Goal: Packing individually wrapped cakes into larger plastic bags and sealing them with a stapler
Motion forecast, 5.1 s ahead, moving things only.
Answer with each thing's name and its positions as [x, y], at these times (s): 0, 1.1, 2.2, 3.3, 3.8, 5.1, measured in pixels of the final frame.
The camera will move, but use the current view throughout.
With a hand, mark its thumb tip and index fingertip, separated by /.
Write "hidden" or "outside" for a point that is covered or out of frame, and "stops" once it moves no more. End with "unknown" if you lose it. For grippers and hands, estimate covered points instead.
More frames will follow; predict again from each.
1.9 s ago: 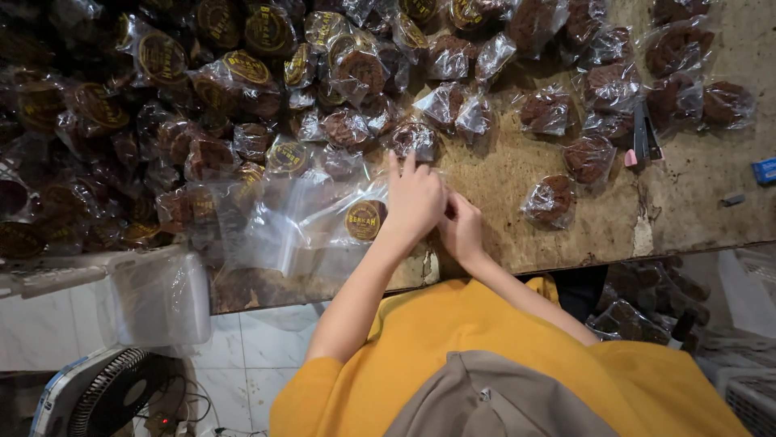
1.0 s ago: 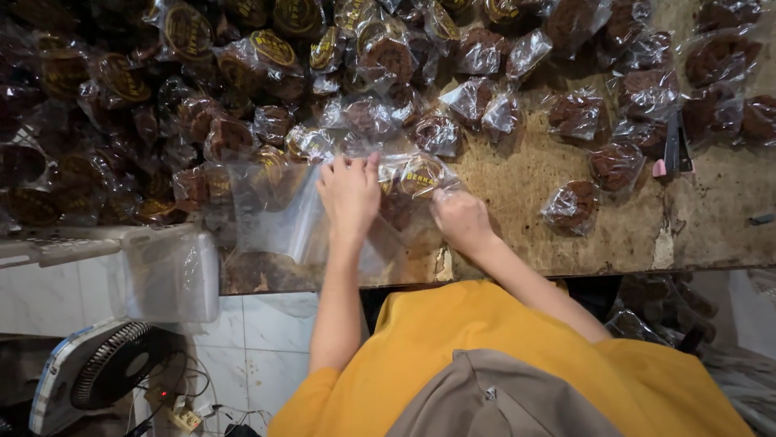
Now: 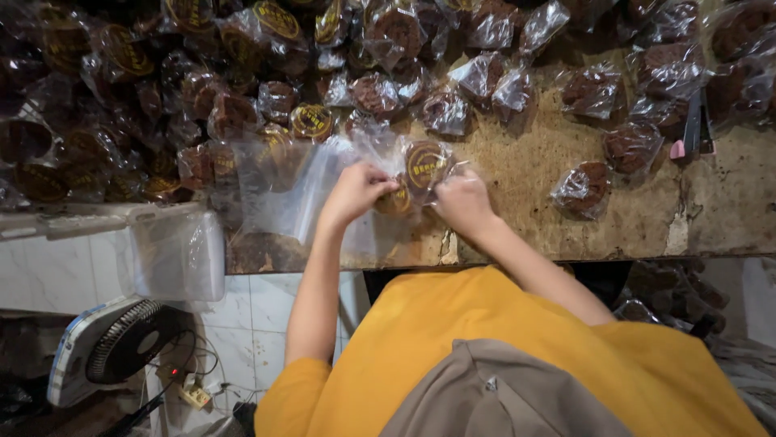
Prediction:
large clear plastic bag: [406, 182] [430, 175] [426, 179] [434, 174] [429, 174] [424, 186]
wrapped cake with gold label: [426, 166] [419, 145] [423, 139] stops
wrapped cake with gold label: [392, 198] hidden [397, 179] [391, 176] stops
wrapped cake with gold label: hidden hidden hidden outside [608, 51] [516, 239]
left hand: [397, 191]/[393, 187] [454, 219]/[435, 154] [392, 176]/[374, 159] [454, 219]/[488, 214] [443, 224]/[448, 228] [449, 219]/[460, 203]
right hand: [434, 203]/[442, 196] [441, 178]/[436, 165] [432, 203]/[426, 198] [573, 40]/outside [600, 80]/[587, 61] [506, 248]/[481, 221]

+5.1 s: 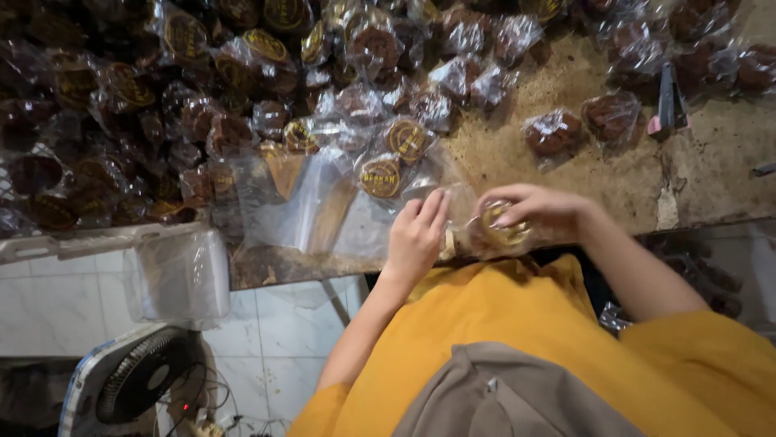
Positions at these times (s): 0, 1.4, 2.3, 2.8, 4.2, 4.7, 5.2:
large clear plastic bag: [412, 182] [465, 216] [468, 218] [458, 209] [458, 195] [445, 180] [443, 175]
wrapped cake with gold label: [407, 140] [407, 140] [423, 173] [411, 155] [406, 144] [398, 136] [394, 136]
wrapped cake with gold label: [380, 177] [414, 217] hidden hidden [369, 177] stops
wrapped cake with gold label: [503, 222] [457, 199] [448, 211] [444, 217] [444, 180] [420, 169] [414, 171]
left hand: [439, 211]/[448, 195] [423, 247]/[400, 178] [430, 251]/[412, 179] [433, 250]/[412, 164] [443, 208]/[436, 163] [443, 211]/[434, 164] [520, 232]/[512, 169]
right hand: [497, 235]/[471, 213] [456, 210]/[455, 181] [440, 235]/[424, 214] [433, 187]/[435, 188] [461, 211]/[466, 195] [428, 169]/[433, 174] [620, 154]/[621, 128]

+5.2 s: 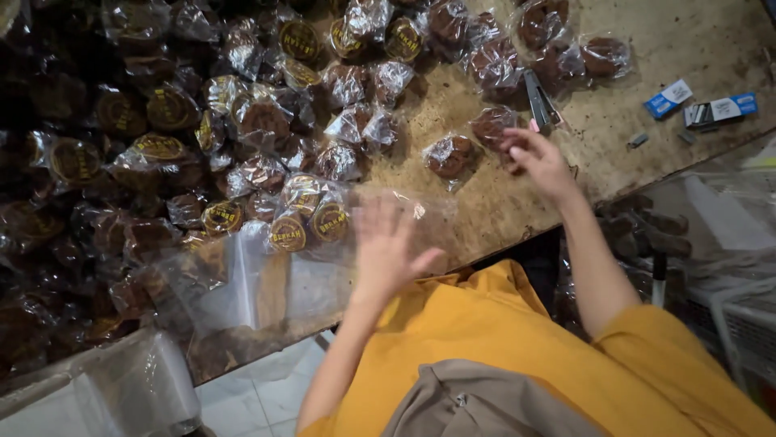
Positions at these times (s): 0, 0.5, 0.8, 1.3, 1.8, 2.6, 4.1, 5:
large clear plastic bag: [358, 222] [358, 223] [356, 222] [344, 225] [340, 238] [354, 242] [357, 228] [348, 225]
wrapped cake with gold label: [496, 63] [522, 38] [452, 149] [481, 169] [455, 251] [365, 258] [351, 240] [354, 242]
wrapped brown cake: [451, 158] [451, 158] [454, 170] [483, 179] [469, 257] hidden hidden hidden
wrapped brown cake: [493, 127] [493, 127] [493, 127] [493, 127] [493, 127] [493, 127] [512, 116] [467, 156]
wrapped brown cake: [507, 92] [507, 92] [507, 92] [507, 92] [507, 92] [507, 92] [507, 92] [472, 166]
left hand: [444, 255]/[418, 200] [414, 237]/[423, 241] [423, 238]/[428, 225] [417, 252]/[422, 239] [426, 277]/[424, 246] [447, 320]/[428, 321] [436, 278]/[375, 230] [421, 254]/[433, 243]
right hand: [512, 158]/[506, 135] [527, 47]/[512, 26] [438, 168]/[445, 141] [480, 198]/[478, 171] [453, 228]/[444, 230] [369, 262]/[387, 242] [488, 127]/[501, 106] [458, 161]/[458, 141]

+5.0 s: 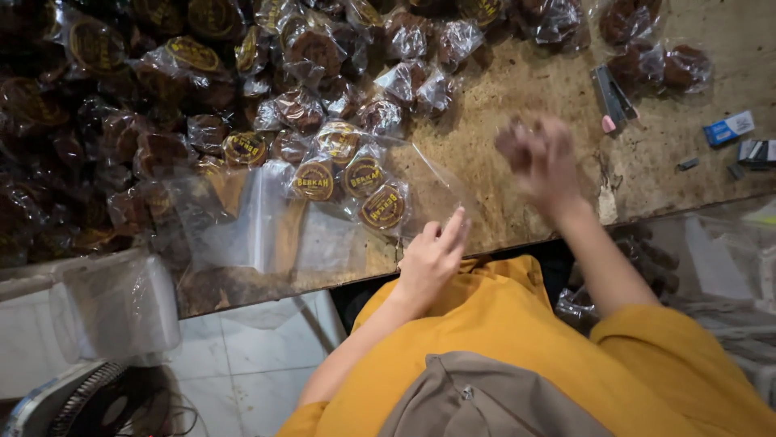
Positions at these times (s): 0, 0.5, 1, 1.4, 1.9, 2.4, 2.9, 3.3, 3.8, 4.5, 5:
large clear plastic bag: [382, 188] [382, 192] [386, 187] [388, 189] [394, 185] [398, 185] [394, 194] [383, 189] [377, 186] [379, 190] [426, 192]
wrapped brown cake: [519, 143] [488, 228] [441, 197] [440, 192] [418, 181] [416, 174] [401, 174] [401, 174] [388, 162] hidden hidden
wrapped brown cake: [519, 155] [494, 239] hidden hidden hidden hidden hidden hidden hidden hidden hidden
left hand: [451, 234]/[467, 224] [452, 243]/[463, 212] [476, 255]/[482, 226] [468, 244]/[440, 186] [467, 233]/[434, 169] [453, 214]/[419, 158] [431, 243]/[391, 194] [444, 259]/[393, 204] [441, 256]/[394, 206] [394, 216]/[352, 183] [408, 220]/[390, 185]
right hand: [503, 148]/[514, 126] [487, 228]/[469, 200] [431, 209]/[454, 188] [451, 239]/[456, 226] [439, 192]/[441, 188] [420, 198]/[428, 181] [424, 227]/[440, 224] [409, 230]/[411, 220] [425, 181]/[409, 167] [430, 207]/[404, 210] [470, 227]/[498, 143]

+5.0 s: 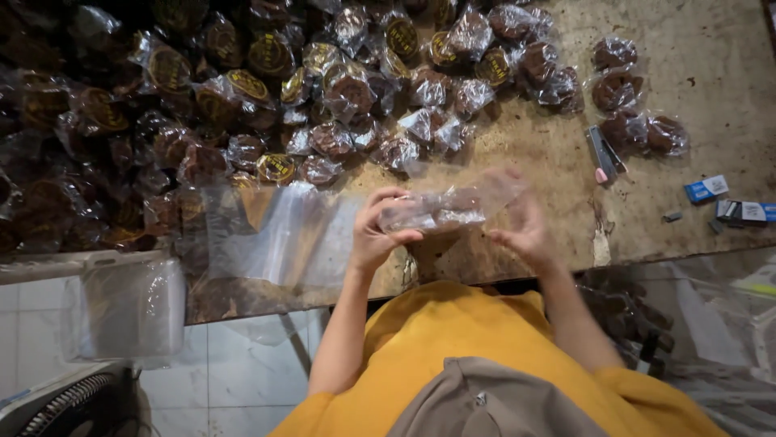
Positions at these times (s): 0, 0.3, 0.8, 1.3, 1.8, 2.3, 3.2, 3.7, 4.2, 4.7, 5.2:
black and pink stapler: [604, 154] [604, 154] [604, 154] [604, 154] [604, 154] [604, 154] [604, 154] [604, 154] [601, 147] [482, 186] [478, 170]
large clear plastic bag: [446, 209] [432, 207] [430, 191] [433, 164] [450, 198] [460, 201] [457, 199] [446, 197] [459, 190] [448, 195] [436, 192]
left hand: [426, 234]/[413, 202] [412, 188]/[406, 181] [418, 163]/[407, 150] [436, 183]/[394, 108] [461, 221]/[448, 192] [459, 219]/[461, 198] [446, 207]/[449, 188] [455, 214]/[447, 194] [442, 208]/[439, 206] [449, 205]/[441, 207] [436, 212]/[428, 209]
right hand: [485, 242]/[512, 170] [472, 166]/[475, 188] [433, 167]/[436, 172] [449, 155]/[456, 158] [462, 195]/[456, 183] [468, 212]/[490, 183] [464, 206]/[472, 203] [453, 200]/[457, 194] [578, 156]/[607, 139] [468, 174]/[467, 185] [476, 163]/[469, 173]

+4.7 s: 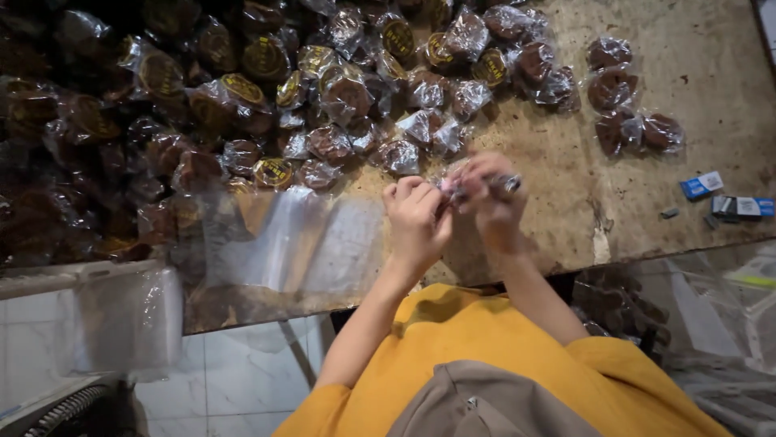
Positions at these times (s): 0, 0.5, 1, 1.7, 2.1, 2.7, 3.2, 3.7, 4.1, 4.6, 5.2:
black and pink stapler: [485, 186] [480, 170] [513, 184] [596, 169] stops
large clear plastic bag: [449, 194] [437, 192] [431, 172] [612, 308] hidden hidden hidden hidden hidden hidden hidden
large clear plastic bag: hidden hidden hidden [347, 236] [345, 233] [343, 230] [347, 220] [346, 226] [345, 236] [322, 222] [423, 196]
wrapped cake with gold label: [533, 63] [533, 63] [533, 63] [533, 63] [533, 63] [495, 50] [489, 63] stops
wrapped cake with gold label: [427, 91] [427, 91] [427, 91] [427, 91] [427, 91] [427, 91] [427, 91] [424, 82] [399, 149] [468, 167] [446, 238]
left hand: [450, 204]/[442, 207] [437, 212]/[429, 209] [428, 217]/[408, 194] [503, 263]/[485, 221] [408, 235]/[382, 205] [371, 240]/[368, 224] [370, 219]/[359, 224] [361, 245]/[359, 218] [367, 252]/[374, 249] [315, 239]/[330, 231] [427, 229]/[451, 197]
right hand: [470, 173]/[469, 184] [477, 162]/[469, 171] [549, 184]/[516, 155] [629, 297]/[616, 267] [639, 131]/[638, 121] [478, 52]/[508, 31] [507, 72]/[549, 40] [416, 89]/[419, 55] [394, 170]/[392, 141] [465, 183]/[466, 152] [448, 226]/[437, 214]

